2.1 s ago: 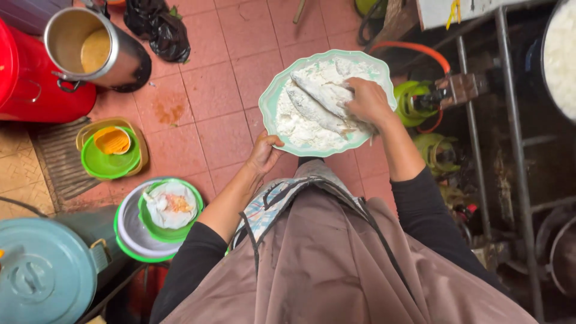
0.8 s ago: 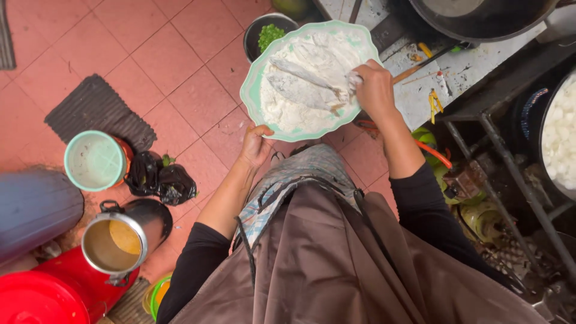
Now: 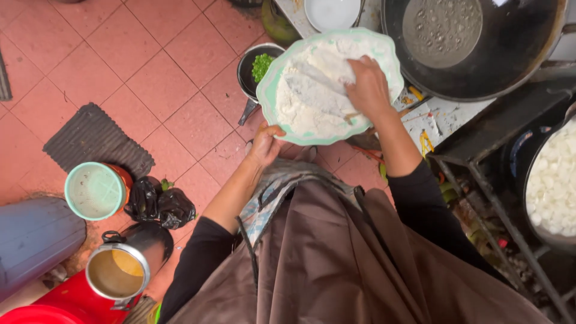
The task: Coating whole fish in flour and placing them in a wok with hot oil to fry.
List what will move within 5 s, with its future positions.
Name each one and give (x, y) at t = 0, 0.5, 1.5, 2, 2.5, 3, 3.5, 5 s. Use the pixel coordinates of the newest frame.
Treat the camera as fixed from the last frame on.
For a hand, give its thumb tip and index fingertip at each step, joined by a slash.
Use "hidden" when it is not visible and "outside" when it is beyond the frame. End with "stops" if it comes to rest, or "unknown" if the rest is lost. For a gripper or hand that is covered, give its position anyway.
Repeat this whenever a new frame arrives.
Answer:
mint green scalloped plate of flour: (328, 86) (319, 73) (317, 77) (319, 72) (322, 80) (310, 63) (274, 61) (393, 55)
small floured whole fish: (345, 97) (349, 55) (343, 46) (336, 51) (342, 56) (334, 47) (295, 48) (470, 3)
small floured whole fish: (320, 77) (308, 58) (316, 68) (315, 63) (319, 71) (309, 48) (268, 53) (392, 44)
small floured whole fish: (315, 95) (298, 69) (307, 81) (307, 76) (309, 83) (300, 60) (259, 67) (380, 57)
left hand: (282, 134)/(288, 114) (271, 111)/(277, 92) (267, 115)/(275, 94) (266, 113)/(273, 92) (268, 116)/(277, 97) (261, 98)/(269, 80) (222, 104)/(232, 87) (334, 87)/(342, 73)
right hand: (346, 83)/(346, 63) (317, 87)/(312, 71) (343, 61)/(355, 43) (351, 86)/(345, 76) (349, 76)/(353, 59) (381, 76)/(387, 66) (330, 125)/(329, 127) (484, 13)/outside

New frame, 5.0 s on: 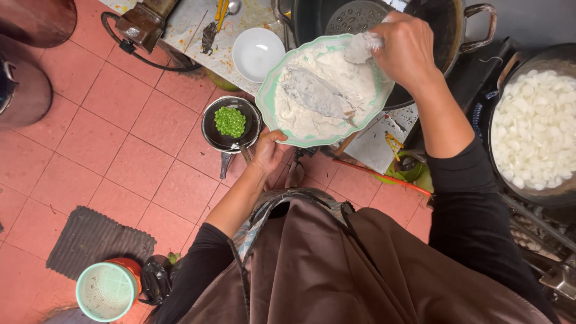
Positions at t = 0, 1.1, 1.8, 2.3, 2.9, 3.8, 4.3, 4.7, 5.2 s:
mint green scalloped plate of flour: (324, 91) (309, 96) (309, 95) (299, 105) (301, 105) (288, 103) (298, 110) (293, 115) (291, 117)
small floured whole fish: (360, 48) (372, 24) (369, 40) stops
small floured whole fish: (320, 83) (300, 96) (304, 94) (288, 102) (376, 37) (358, 57) (354, 51) stops
small floured whole fish: hidden hidden hidden hidden (296, 95) (278, 96) (277, 102) (319, 91) (306, 95)
small floured whole fish: (313, 96) (298, 104) (297, 106) (294, 109) (291, 111) (279, 112) (285, 119) (288, 124) (285, 125)
left hand: (283, 136)/(286, 120) (274, 144)/(275, 127) (269, 142)/(273, 122) (262, 149)/(265, 130) (264, 150)/(265, 133) (259, 155)/(259, 139) (261, 156)/(262, 136) (256, 160)/(259, 141) (253, 161)/(256, 140)
right hand: (378, 47)/(376, 32) (392, 23)/(392, 16) (325, 109)/(326, 92) (313, 129)/(309, 109) (390, 45)/(387, 45) (374, 55)/(378, 44) (302, 112)/(295, 96) (339, 99)/(337, 86) (323, 105)/(311, 95)

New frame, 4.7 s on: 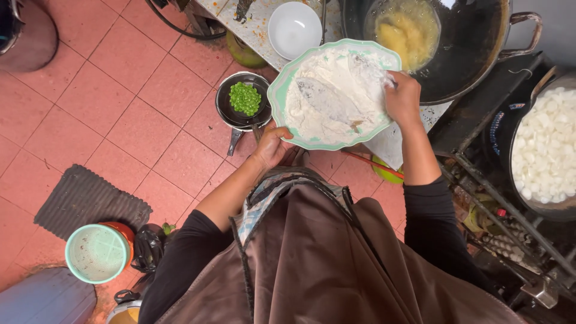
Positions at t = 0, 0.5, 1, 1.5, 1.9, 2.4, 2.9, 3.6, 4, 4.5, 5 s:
mint green scalloped plate of flour: (335, 95) (332, 96) (333, 87) (334, 93) (342, 91) (350, 81) (350, 76) (348, 74) (343, 89) (343, 100) (347, 103)
small floured whole fish: (371, 72) (360, 74) (370, 69) (365, 68) (374, 73) (450, 5) (428, 6) (430, 17) hidden hidden hidden
small floured whole fish: (328, 103) (325, 104) (326, 95) (326, 99) (335, 96) (338, 87) (339, 84) (335, 82) (343, 85) (370, 93) (374, 89)
left hand: (290, 136)/(294, 117) (287, 136)/(291, 116) (288, 130)/(293, 111) (291, 132)/(295, 113) (300, 128)/(304, 110) (308, 119)/(310, 104) (311, 118)/(311, 105) (303, 118)/(307, 100) (295, 129)/(301, 109) (297, 135)/(302, 117) (298, 137)/(303, 118)
right hand: (385, 84)/(386, 71) (369, 88)/(359, 76) (369, 96)/(371, 71) (371, 93)/(375, 74) (389, 94)/(389, 79) (453, 22)/(455, 12) (440, 21)/(445, 6) (352, 94)/(357, 68) (360, 100)/(360, 80) (330, 111)/(325, 93) (370, 95)/(363, 80)

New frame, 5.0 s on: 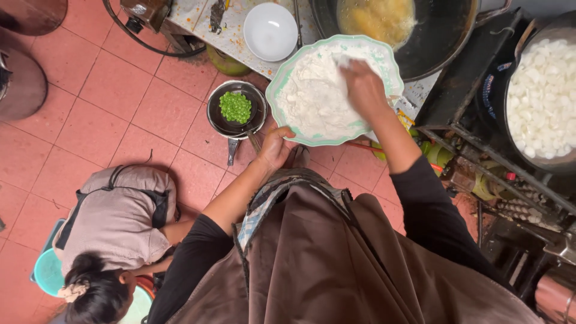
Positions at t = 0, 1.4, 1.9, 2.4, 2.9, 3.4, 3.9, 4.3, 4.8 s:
mint green scalloped plate of flour: (334, 90) (338, 89) (333, 86) (327, 80) (333, 69) (331, 68) (314, 81) (315, 78) (305, 73)
small floured whole fish: (358, 72) (359, 71) (359, 70) (353, 57) (369, 42) (370, 39) (357, 48) outside outside
left hand: (292, 133)/(294, 113) (300, 133)/(301, 113) (297, 130)/(299, 113) (294, 126)/(295, 106) (300, 112)/(300, 95) (298, 114)/(299, 97) (280, 125)/(280, 109) (280, 125)/(278, 107) (276, 125)/(272, 106)
right hand: (356, 79)/(346, 65) (370, 83)/(366, 73) (370, 91)/(370, 62) (381, 72)/(375, 62) (398, 44)/(393, 35) (393, 49)/(387, 41) (382, 47)/(379, 35) outside outside

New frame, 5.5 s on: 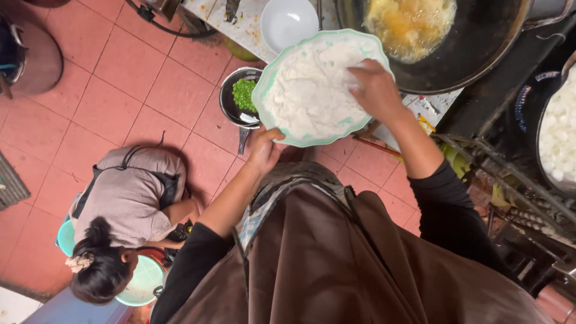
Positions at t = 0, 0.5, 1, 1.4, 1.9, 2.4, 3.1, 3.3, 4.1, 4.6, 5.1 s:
mint green scalloped plate of flour: (321, 87) (322, 107) (327, 113) (333, 112) (340, 109) (344, 102) (368, 96) (379, 86) (307, 99) (320, 90) (344, 136)
small floured whole fish: hidden (311, 110) (319, 111) (327, 118) (332, 110) (356, 104) (398, 82) (414, 72) (389, 31) (386, 37) (386, 37)
left hand: (281, 134)/(283, 118) (277, 148)/(280, 129) (280, 152)/(284, 132) (286, 151)/(291, 128) (292, 147)/(298, 126) (299, 142)/(304, 123) (321, 137)/(326, 118) (331, 132)/(336, 112) (283, 159)/(284, 142) (286, 151)/(284, 129) (289, 168)/(296, 149)
right hand: (354, 87)/(352, 68) (322, 125)/(323, 98) (338, 124)/(333, 114) (346, 138)/(348, 114) (360, 123)/(353, 109) (386, 109)/(378, 100) (433, 85)/(427, 77) (454, 74)/(448, 66) (410, 39)/(407, 34) (421, 44)/(417, 37) (365, 143)/(363, 127)

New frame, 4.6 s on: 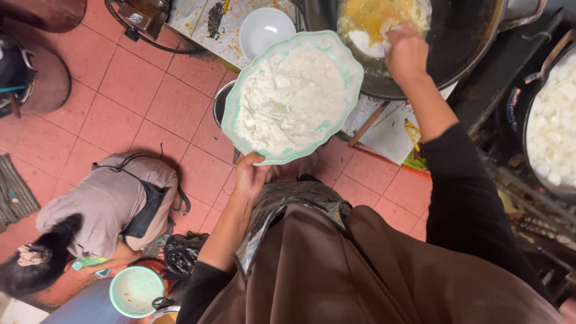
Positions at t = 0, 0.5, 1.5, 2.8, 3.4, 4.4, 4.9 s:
mint green scalloped plate of flour: (292, 97) (319, 141) (412, 311) (393, 167) (408, 131) (408, 131) (406, 138)
left hand: (260, 158)/(260, 136) (265, 175)/(273, 156) (364, 288)/(377, 280) (330, 184)/(341, 168) (355, 171)/(358, 150) (356, 170)/(360, 150) (351, 177)/(355, 156)
right hand: (392, 48)/(388, 41) (341, 148)/(339, 132) outside/(410, 323) (412, 167)/(411, 157) (415, 158)/(412, 141) (428, 157)/(423, 140) (415, 160)/(416, 144)

